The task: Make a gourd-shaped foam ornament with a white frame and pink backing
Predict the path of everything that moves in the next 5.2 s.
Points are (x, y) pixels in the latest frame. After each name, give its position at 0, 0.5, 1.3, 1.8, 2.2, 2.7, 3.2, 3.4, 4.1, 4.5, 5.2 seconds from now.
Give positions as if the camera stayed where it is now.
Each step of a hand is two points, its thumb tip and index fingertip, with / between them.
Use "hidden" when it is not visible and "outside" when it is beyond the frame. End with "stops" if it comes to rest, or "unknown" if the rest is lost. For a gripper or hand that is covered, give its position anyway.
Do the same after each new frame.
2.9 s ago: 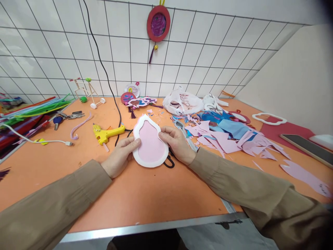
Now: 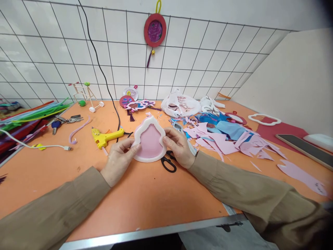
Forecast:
white gourd-shaped foam frame with pink backing: (150, 142) (151, 143) (149, 144) (148, 144) (148, 144) (146, 146) stops
left hand: (144, 146)/(142, 149) (144, 146)/(143, 151) (143, 145)/(137, 153) (140, 141)/(138, 151) stops
right hand: (161, 137)/(159, 136) (163, 136)/(159, 140) (157, 133)/(163, 142) (154, 139)/(158, 144) (154, 138)/(159, 145) (154, 140)/(162, 148) (158, 135)/(160, 145) (158, 138)/(161, 148) (157, 142)/(155, 143) (157, 144)/(161, 152) (157, 144)/(159, 147)

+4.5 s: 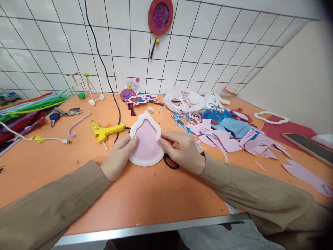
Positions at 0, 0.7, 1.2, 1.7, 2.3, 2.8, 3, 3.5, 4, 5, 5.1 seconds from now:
left hand: (142, 136)/(145, 140) (143, 136)/(146, 141) (143, 139)/(145, 142) (137, 132)/(150, 134) (142, 135)/(148, 140) (142, 137)/(145, 143) (143, 138)/(146, 143) (143, 137)/(146, 143) (142, 137)/(145, 142) (135, 133)/(140, 135) (135, 132)/(140, 135)
right hand: (159, 139)/(162, 148) (159, 139)/(161, 142) (159, 135)/(164, 140) (155, 138)/(163, 143) (156, 139)/(163, 143) (157, 139)/(165, 144) (157, 139)/(164, 144) (160, 137)/(167, 148) (159, 139)/(164, 145) (174, 121)/(174, 127) (175, 120)/(175, 125)

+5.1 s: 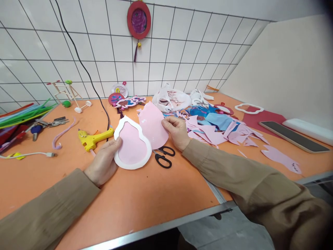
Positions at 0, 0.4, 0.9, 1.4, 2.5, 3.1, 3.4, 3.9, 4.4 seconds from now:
white gourd-shaped foam frame with pink backing: (132, 144) (131, 144) (130, 144) (128, 141) (128, 122) (136, 117) (134, 116) (132, 121) (132, 121)
left hand: (124, 138)/(129, 140) (121, 138)/(128, 134) (122, 137)/(128, 135) (124, 137)/(128, 141) (127, 141)/(132, 150) (129, 139)/(135, 145) (129, 139)/(135, 145) (125, 142)/(130, 150) (125, 141)/(127, 151)

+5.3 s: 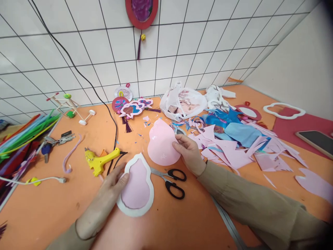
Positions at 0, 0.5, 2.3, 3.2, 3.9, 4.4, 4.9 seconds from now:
white gourd-shaped foam frame with pink backing: (136, 187) (90, 201) stops
pink gourd-shaped foam sheet: (163, 144) (163, 144) (135, 176) (128, 184) (126, 193) (126, 195) (128, 193)
black-handled scissors: (168, 179) (168, 179) hidden (145, 145) (147, 148) stops
yellow hot glue gun: (100, 161) (87, 154) (75, 157) stops
left hand: (131, 170)/(130, 162) (108, 153)/(110, 152) (139, 155)/(141, 158) (132, 147)/(139, 148) (137, 153)/(139, 156) (138, 154)/(140, 158) (136, 153)/(143, 153)

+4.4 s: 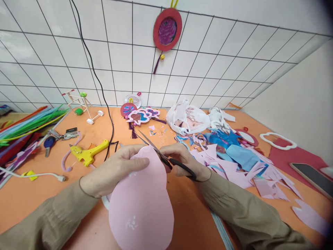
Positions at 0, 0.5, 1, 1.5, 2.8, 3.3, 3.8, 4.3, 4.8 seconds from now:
pink gourd-shaped foam sheet: (142, 201) (143, 199) (143, 199) (143, 199) (143, 199) (145, 197) (152, 191) (154, 187) (154, 195)
left hand: (156, 161)/(156, 166) (153, 160)/(158, 160) (154, 159)/(158, 161) (153, 160)/(158, 161) (154, 159)/(155, 164) (151, 150)/(151, 163) (152, 152)/(155, 166) stops
right hand: (172, 175)/(164, 168) (171, 174)/(160, 167) (170, 174)/(165, 168) (170, 174)/(166, 168) (170, 173)/(169, 169) (170, 174)/(165, 168) (170, 173)/(162, 167) stops

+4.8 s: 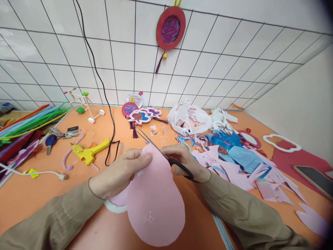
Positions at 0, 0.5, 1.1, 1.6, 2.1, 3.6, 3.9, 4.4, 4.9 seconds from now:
pink gourd-shaped foam sheet: (156, 196) (153, 203) (158, 200) (160, 197) (154, 201) (148, 203) stops
right hand: (169, 173)/(161, 167) (161, 172)/(164, 168) (160, 168)/(157, 165) (160, 167)/(157, 164) (174, 173)/(168, 168) (176, 175)/(164, 168) (176, 175)/(163, 168) (175, 175)/(165, 168) (174, 175)/(168, 171)

